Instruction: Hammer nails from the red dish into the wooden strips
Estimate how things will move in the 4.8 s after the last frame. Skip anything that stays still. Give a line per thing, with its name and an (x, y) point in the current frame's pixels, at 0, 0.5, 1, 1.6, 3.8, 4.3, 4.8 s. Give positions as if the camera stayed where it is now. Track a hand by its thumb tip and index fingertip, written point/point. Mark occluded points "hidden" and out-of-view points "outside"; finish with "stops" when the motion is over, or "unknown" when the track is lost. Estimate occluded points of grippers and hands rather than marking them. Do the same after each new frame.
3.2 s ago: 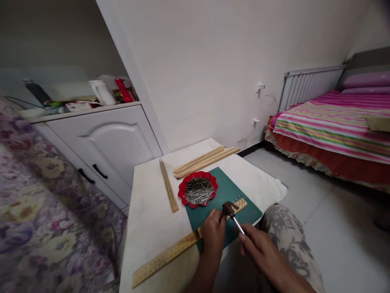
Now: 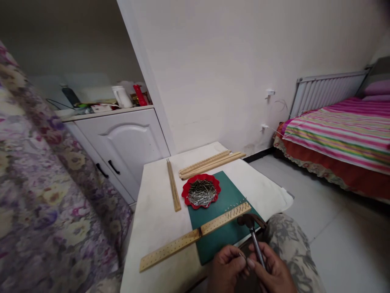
claw hammer: (255, 240) (251, 237) (248, 234) (230, 222) (250, 238) (256, 242) (257, 243)
steel nail: (244, 258) (217, 215) (220, 214) (220, 217) hidden hidden hidden
left hand: (244, 258)/(241, 260) (220, 212)/(222, 215) (221, 214)/(223, 216) (220, 216)/(223, 218) (222, 234)/(225, 237) (239, 264)/(242, 268) (244, 256)/(245, 258)

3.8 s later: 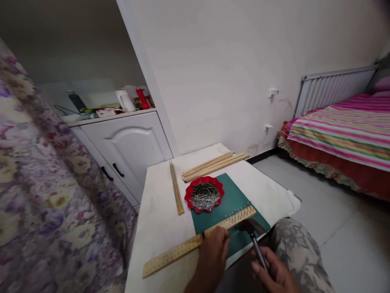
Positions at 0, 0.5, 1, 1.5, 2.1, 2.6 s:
claw hammer: (256, 244) (262, 249) (263, 250) (262, 248) (260, 250) (242, 232)
steel nail: hidden (252, 269) (253, 263) (226, 224) stops
left hand: (226, 239)/(229, 243) (245, 272)/(247, 276) (250, 264)/(251, 266) (228, 226)/(230, 228) (228, 221)/(230, 224) (227, 222)/(230, 228)
right hand: (253, 262)/(253, 257) (258, 263)/(257, 259) (259, 261)/(256, 257) (257, 258)/(257, 255) (257, 260)/(257, 259) (244, 242)/(246, 257)

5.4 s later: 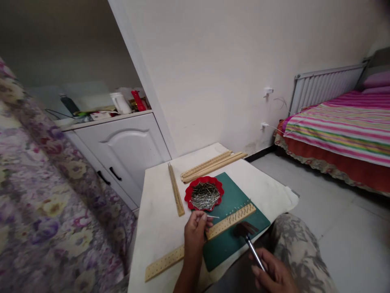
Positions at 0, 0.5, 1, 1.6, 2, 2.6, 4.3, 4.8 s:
claw hammer: (252, 247) (260, 244) (257, 251) (256, 250) (257, 249) (235, 226) hidden hidden
steel nail: (211, 216) (248, 263) (233, 240) (221, 221) (222, 220) (223, 221) hidden hidden
left hand: (208, 215)/(209, 219) (241, 258)/(239, 262) (249, 276)/(253, 283) (223, 219)/(224, 221) (224, 217)/(226, 219) (223, 219)/(226, 221) (201, 206)/(203, 206) (199, 204)/(199, 207)
right hand: (251, 263)/(249, 261) (256, 259)/(255, 257) (256, 269)/(256, 264) (256, 262)/(255, 266) (257, 260)/(255, 263) (237, 235)/(238, 247) unknown

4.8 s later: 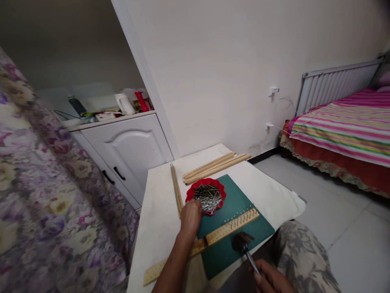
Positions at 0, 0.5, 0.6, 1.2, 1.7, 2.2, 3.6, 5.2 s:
claw hammer: hidden hidden (258, 248) (263, 254) (262, 254) (265, 261) (240, 241) hidden
steel nail: hidden (211, 220) (215, 226) (248, 274) (225, 234) (226, 228) (225, 229) hidden
left hand: (200, 206)/(201, 210) (206, 228)/(208, 233) (219, 244)/(221, 252) (249, 276)/(245, 274) (227, 236)/(228, 239) (227, 228)/(230, 231) (227, 228)/(230, 232) (203, 200)/(206, 201)

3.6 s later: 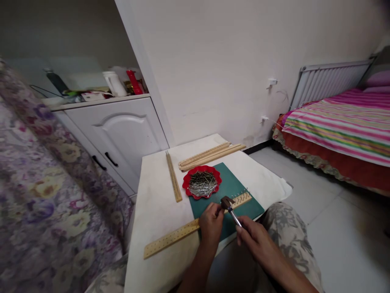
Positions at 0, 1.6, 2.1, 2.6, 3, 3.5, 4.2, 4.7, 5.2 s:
claw hammer: (235, 217) hidden hidden (246, 234) (254, 230) (255, 236) (253, 237) (252, 236) (230, 214)
steel nail: hidden hidden hidden (209, 193) (242, 238) (247, 254) (215, 207) stops
left hand: (222, 209)/(224, 212) (199, 185)/(201, 186) (200, 189)/(202, 192) (210, 195)/(208, 195) (239, 234)/(234, 233) (249, 259)/(249, 260) (216, 205)/(217, 207) stops

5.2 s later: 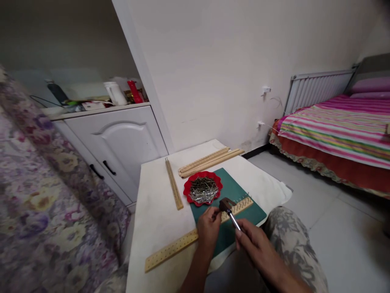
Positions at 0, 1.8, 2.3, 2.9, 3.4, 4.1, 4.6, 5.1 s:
claw hammer: (234, 220) hidden hidden (244, 242) (252, 237) stops
steel nail: hidden hidden hidden (210, 209) (246, 254) (219, 219) stops
left hand: (220, 213)/(222, 215) (202, 196)/(204, 197) (202, 195)/(204, 196) (207, 204)/(206, 206) (244, 251)/(241, 255) (221, 219)/(222, 221) (222, 215)/(224, 219) (222, 215)/(225, 220)

